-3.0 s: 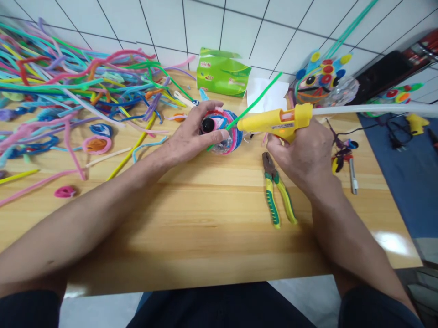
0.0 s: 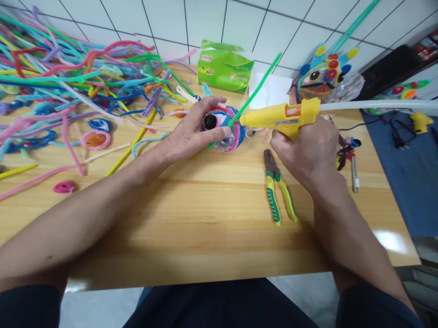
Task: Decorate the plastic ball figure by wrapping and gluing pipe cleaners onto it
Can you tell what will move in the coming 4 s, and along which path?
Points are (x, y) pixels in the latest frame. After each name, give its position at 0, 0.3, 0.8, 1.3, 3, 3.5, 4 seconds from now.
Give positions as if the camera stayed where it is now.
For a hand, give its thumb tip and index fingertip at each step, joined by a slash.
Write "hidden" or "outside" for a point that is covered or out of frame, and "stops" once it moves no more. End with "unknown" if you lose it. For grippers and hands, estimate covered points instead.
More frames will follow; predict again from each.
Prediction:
yellow hot glue gun: (285, 118) (286, 118) (285, 118) (285, 118) (335, 118) stops
green pipe cleaner: (249, 101) (251, 103) (252, 105) (251, 106) (264, 114) (255, 126) (260, 133)
left hand: (228, 132)/(225, 104) (229, 134)/(226, 104) (228, 134)/(226, 105) (229, 133)/(227, 104) (231, 140)/(231, 110) (233, 141)/(233, 111) (233, 144)/(234, 112)
right hand: (275, 131)/(273, 128) (276, 132)/(274, 129) (278, 134)/(275, 130) (277, 133)/(274, 131) (320, 137)/(325, 140) (246, 127)/(245, 126) (248, 134)/(250, 138)

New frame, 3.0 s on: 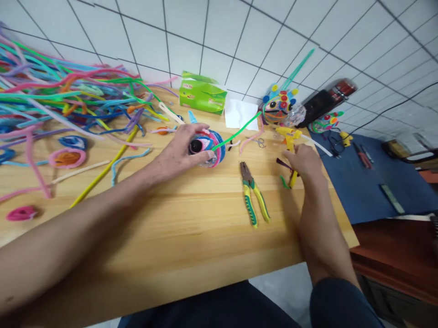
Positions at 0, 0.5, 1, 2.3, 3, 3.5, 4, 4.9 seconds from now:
green pipe cleaner: (235, 134) (229, 143) (233, 149) (232, 148) (231, 149) (230, 149) (229, 149) (224, 150)
left hand: (210, 155)/(209, 130) (212, 156)/(210, 131) (212, 158)/(211, 131) (216, 163)/(215, 136) (213, 158)/(215, 137) (209, 168)/(217, 139) (210, 157)/(213, 140) (211, 160)/(215, 134)
right hand: (281, 150)/(285, 152) (222, 145)/(222, 144) (225, 150)/(226, 153) (224, 150)/(224, 154) (223, 150)/(223, 154) (224, 151)/(223, 154) (223, 151)/(222, 154) (224, 145)/(230, 148)

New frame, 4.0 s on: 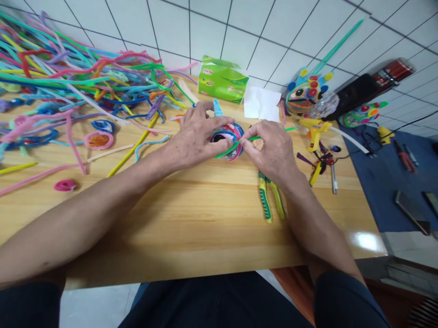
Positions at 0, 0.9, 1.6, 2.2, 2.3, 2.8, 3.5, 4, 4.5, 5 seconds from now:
green pipe cleaner: (249, 139) (243, 140) (249, 140) (244, 148) (243, 152) (229, 153) (226, 153) (228, 152) (229, 149) (244, 160)
left hand: (229, 146)/(233, 129) (229, 150)/(234, 123) (229, 145)/(231, 125) (221, 144)/(222, 124) (221, 143)/(220, 123) (220, 141)/(218, 122) (218, 140)/(218, 121) (219, 139)/(218, 121) (222, 140)/(221, 123) (224, 145)/(225, 128)
right hand: (242, 141)/(242, 144) (244, 134)/(249, 138) (241, 141)/(239, 144) (240, 146)/(232, 149) (238, 150)/(229, 153) (235, 158)/(221, 149) (233, 160)/(215, 147) (234, 158)/(222, 148) (231, 153)/(225, 148) (237, 151)/(229, 153)

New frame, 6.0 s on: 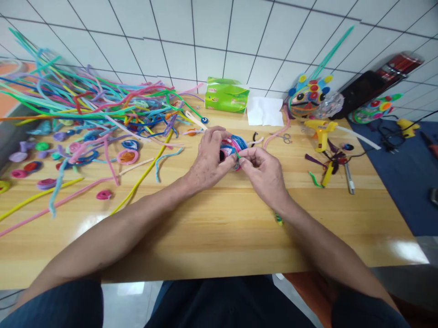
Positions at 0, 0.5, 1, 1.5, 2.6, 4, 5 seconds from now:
plastic ball figure wrapped in pipe cleaners: (233, 150) (233, 151) (233, 151) (232, 150) (223, 153) (214, 158) (210, 164)
green pipe cleaner: (237, 158) (239, 157) (238, 157) (239, 159) (234, 154) (229, 147) (222, 154)
left hand: (232, 156)/(230, 138) (235, 156)/(235, 138) (233, 156)/(232, 138) (231, 152)/(228, 136) (221, 149)/(215, 139) (213, 142)/(213, 142) (214, 149)/(215, 146)
right hand: (239, 160)/(236, 157) (242, 157)/(237, 156) (243, 159)/(236, 156) (243, 163)/(236, 160) (236, 165)/(234, 154) (223, 158)/(227, 143) (219, 167)/(220, 151)

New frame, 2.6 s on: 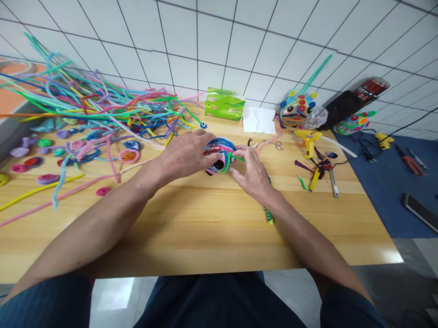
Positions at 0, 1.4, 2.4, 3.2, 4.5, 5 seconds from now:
plastic ball figure wrapped in pipe cleaners: (220, 156) (211, 160) (207, 165) (218, 160) (220, 127) (225, 136)
green pipe cleaner: (230, 158) (225, 150) (219, 156) (223, 164) (218, 121) (230, 137)
left hand: (219, 152)/(213, 143) (211, 145)/(211, 146) (212, 151)/(213, 149) (226, 151)/(227, 144) (225, 135)/(221, 103) (237, 150)/(229, 112)
right hand: (231, 168)/(230, 157) (220, 160)/(224, 147) (216, 168)/(218, 154) (236, 160)/(226, 159) (226, 156)/(216, 120) (247, 137)/(244, 135)

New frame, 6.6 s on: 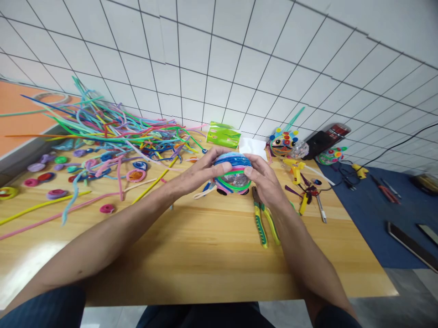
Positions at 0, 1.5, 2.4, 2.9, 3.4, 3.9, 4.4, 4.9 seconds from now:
plastic ball figure wrapped in pipe cleaners: (233, 172) (240, 187) (232, 182) (232, 182) (232, 180) (231, 181) (229, 171) (229, 169)
green pipe cleaner: (236, 169) (241, 182) (240, 194) (241, 194) (244, 190) (243, 194) (235, 182) (237, 175)
left hand: (231, 166)/(234, 158) (236, 200)/(241, 169) (236, 190)/(233, 169) (239, 191)/(234, 168) (239, 193)/(233, 165) (239, 191)/(230, 168) (237, 185)/(223, 154) (238, 181)/(223, 154)
right hand: (242, 168)/(240, 157) (248, 178)/(249, 172) (241, 178)/(242, 174) (245, 182)/(247, 182) (247, 179)/(249, 179) (243, 181)/(244, 180) (233, 176)/(251, 152) (239, 176)/(240, 160)

